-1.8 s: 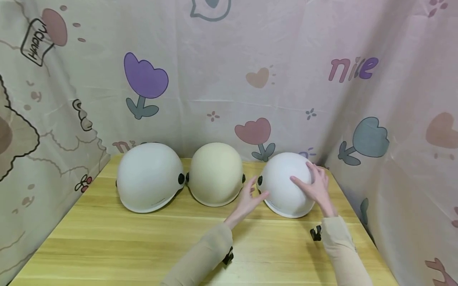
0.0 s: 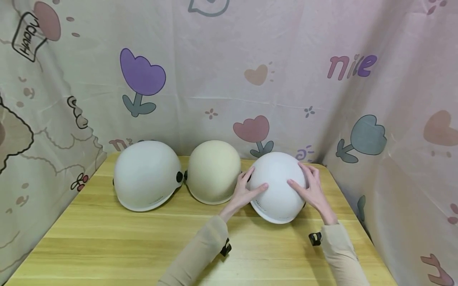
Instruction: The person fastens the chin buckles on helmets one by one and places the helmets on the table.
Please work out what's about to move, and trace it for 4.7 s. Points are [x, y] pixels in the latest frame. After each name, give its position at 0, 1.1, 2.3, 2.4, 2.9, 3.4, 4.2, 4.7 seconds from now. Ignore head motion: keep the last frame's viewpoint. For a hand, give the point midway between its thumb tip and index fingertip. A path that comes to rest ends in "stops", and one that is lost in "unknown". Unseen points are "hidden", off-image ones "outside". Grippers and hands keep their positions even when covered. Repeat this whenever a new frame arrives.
white helmet with black chin strap: [278, 188] [275, 186] [277, 185] [277, 185] [280, 185] [284, 184] [290, 184] [287, 185]
left hand: [257, 176] [252, 172] [250, 167] [251, 166] [255, 166] [255, 165] [264, 172] [259, 177]
right hand: [292, 173] [290, 172] [289, 170] [289, 170] [288, 169] [288, 168] [298, 166] [303, 166]

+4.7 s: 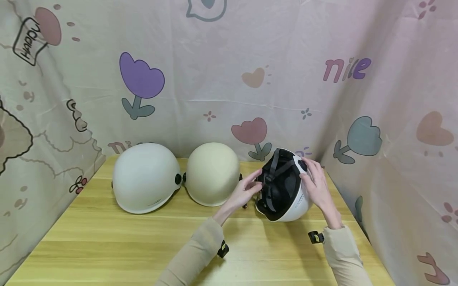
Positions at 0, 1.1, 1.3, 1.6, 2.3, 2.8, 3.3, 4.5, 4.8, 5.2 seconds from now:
left hand: [257, 178] [257, 199] [256, 202] [257, 202] [259, 199] [257, 198] [255, 197] [255, 193] [255, 192] [255, 189]
right hand: [300, 167] [299, 164] [299, 164] [300, 164] [306, 167] [307, 168] [311, 169] [314, 176] [315, 178] [315, 182]

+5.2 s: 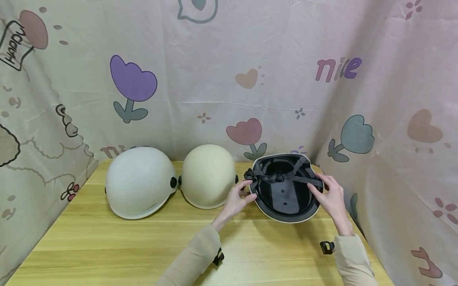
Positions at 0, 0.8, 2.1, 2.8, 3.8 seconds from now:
right hand: [310, 181] [307, 187] [296, 177] [279, 178] [274, 185]

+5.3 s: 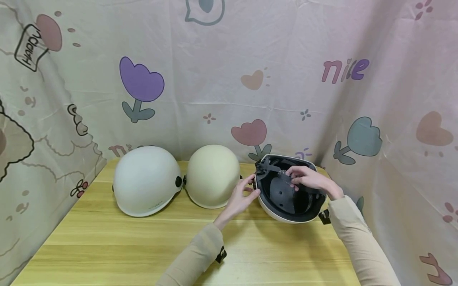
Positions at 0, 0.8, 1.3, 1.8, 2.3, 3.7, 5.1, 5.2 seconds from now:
right hand: [287, 181] [289, 181] [290, 177] [298, 181] [296, 179] [292, 181] [291, 189] [290, 188]

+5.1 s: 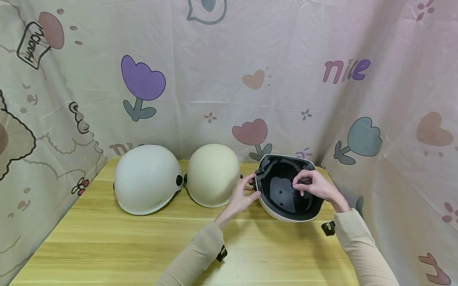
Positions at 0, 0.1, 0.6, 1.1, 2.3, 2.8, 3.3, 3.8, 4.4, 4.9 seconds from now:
right hand: [291, 188] [291, 187] [293, 182] [296, 184] [289, 189] [289, 189] [288, 189] [287, 189] [283, 190] [282, 191]

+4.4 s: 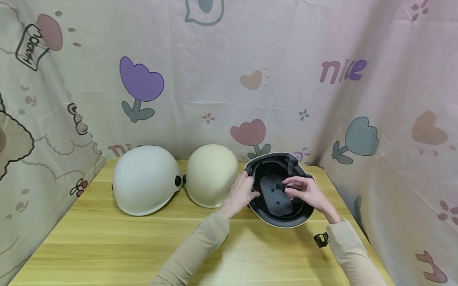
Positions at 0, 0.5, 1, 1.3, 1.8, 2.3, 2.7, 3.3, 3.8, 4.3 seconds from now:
left hand: [251, 192] [253, 190] [254, 184] [252, 184] [256, 188] [260, 187] [263, 189] [262, 193] [262, 196] [264, 189]

